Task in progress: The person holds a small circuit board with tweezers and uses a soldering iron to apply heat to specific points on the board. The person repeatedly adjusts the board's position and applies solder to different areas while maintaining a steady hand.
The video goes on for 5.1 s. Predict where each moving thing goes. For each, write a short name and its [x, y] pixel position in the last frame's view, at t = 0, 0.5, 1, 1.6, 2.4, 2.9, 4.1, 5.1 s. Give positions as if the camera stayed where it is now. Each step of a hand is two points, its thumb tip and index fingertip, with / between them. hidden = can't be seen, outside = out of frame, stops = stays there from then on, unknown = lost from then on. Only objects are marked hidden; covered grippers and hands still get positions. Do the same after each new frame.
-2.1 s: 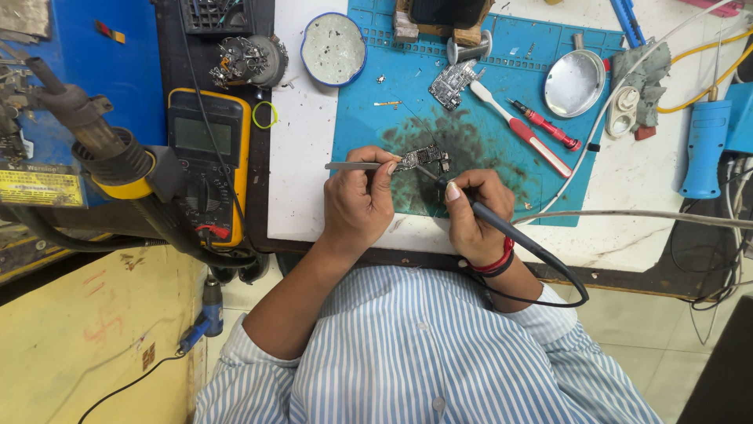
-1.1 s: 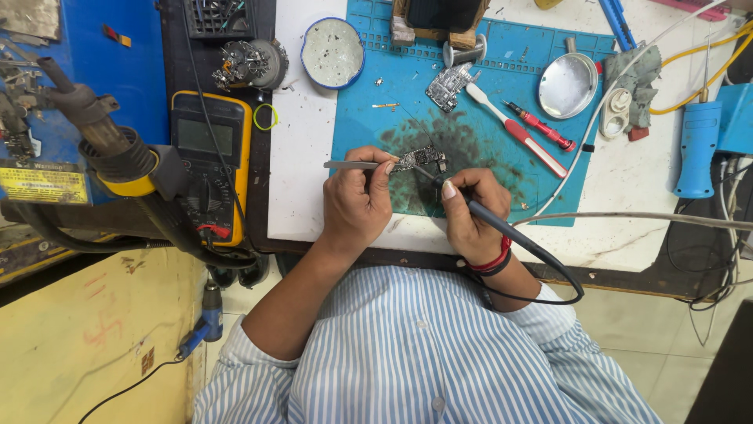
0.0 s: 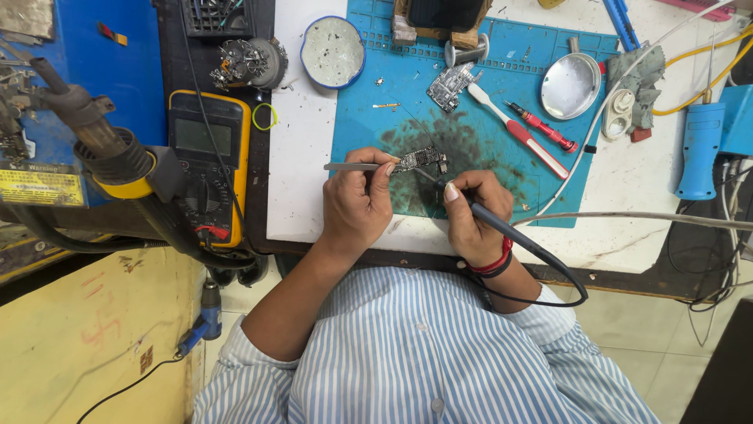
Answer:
black soldering iron: [482, 213] [482, 212] [483, 214] [486, 210] [496, 224] [444, 185] [481, 206] [480, 205]
right hand: [452, 184]/[455, 188] [453, 184]/[456, 188] [450, 184]/[455, 188] [458, 181]/[460, 181] [469, 185]/[472, 176] [427, 168]/[431, 144] [447, 176]/[453, 180] [446, 176]/[451, 181]

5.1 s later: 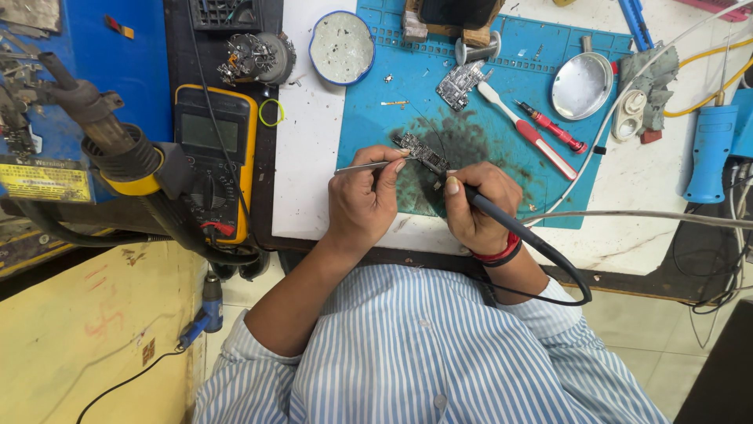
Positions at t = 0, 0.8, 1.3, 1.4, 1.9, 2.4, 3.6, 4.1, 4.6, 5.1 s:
right hand: [452, 175]/[457, 180] [450, 177]/[457, 181] [454, 176]/[458, 180] [451, 176]/[456, 180] [451, 175]/[455, 180] [453, 175]/[457, 179] [457, 167]/[464, 158] [448, 176]/[455, 176] stops

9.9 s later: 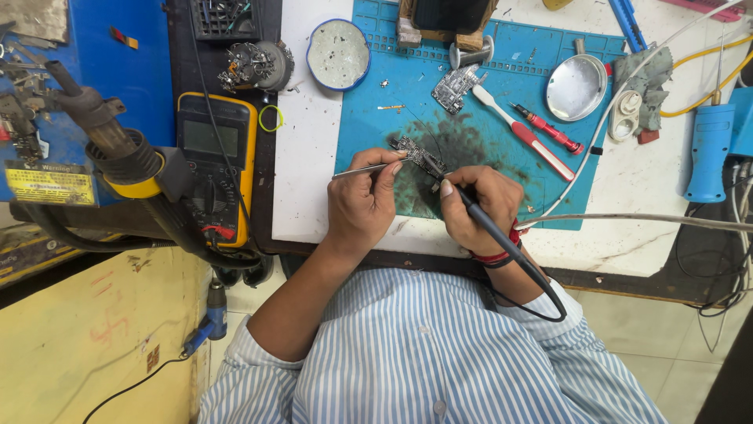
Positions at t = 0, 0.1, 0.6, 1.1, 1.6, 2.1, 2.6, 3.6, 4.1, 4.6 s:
small circuit board: [418, 157] [418, 157] [418, 156] [418, 156] [418, 156] [418, 156] [420, 157] [406, 153] [406, 137] [411, 139]
metal tweezers: [366, 168] [366, 169] [366, 169] [366, 169] [366, 169] [366, 169] [360, 163] [352, 144] [339, 156] [355, 138]
black soldering iron: [475, 211] [475, 211] [476, 211] [476, 211] [475, 210] [474, 210] [482, 199] [446, 205] [446, 180] [455, 188]
left hand: [396, 161]/[393, 156] [396, 162]/[393, 156] [396, 161]/[393, 156] [396, 161]/[393, 156] [396, 162]/[393, 156] [396, 161]/[393, 156] [392, 157]/[388, 150] [384, 141]/[381, 136] [376, 150]/[370, 140] [388, 135]/[384, 128]
right hand: [447, 182]/[454, 181] [447, 184]/[453, 182] [448, 182]/[454, 181] [448, 181]/[455, 180] [448, 181]/[456, 180] [448, 180]/[456, 178] [459, 162]/[460, 148] [425, 185]/[427, 165] [437, 154]/[427, 130] [438, 161]/[437, 144]

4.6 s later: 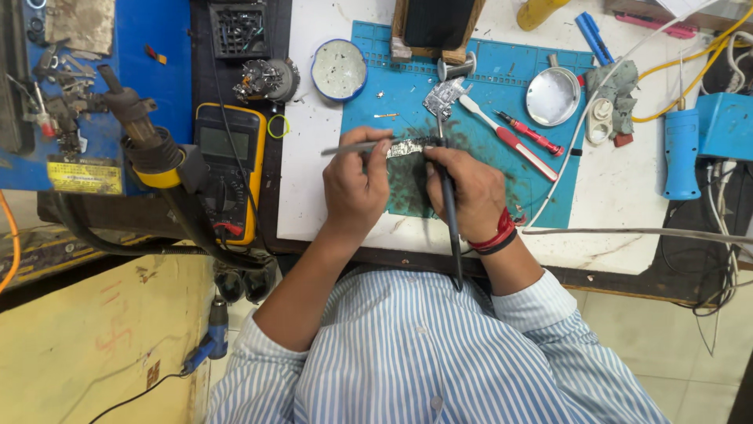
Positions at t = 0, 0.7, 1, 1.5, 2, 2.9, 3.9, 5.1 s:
metal tweezers: [354, 147] [344, 155] [345, 157] [364, 164] [367, 169] stops
black soldering iron: [448, 192] [456, 191] [453, 195] [471, 195] [473, 211] stops
left hand: [385, 144]/[381, 137] [374, 148]/[365, 145] [375, 150]/[367, 149] [391, 159]/[387, 155] [395, 164]/[391, 160] stops
right hand: [432, 168]/[430, 151] [433, 170]/[438, 148] [425, 173]/[431, 147] [444, 175]/[447, 159] [442, 187]/[450, 182] stops

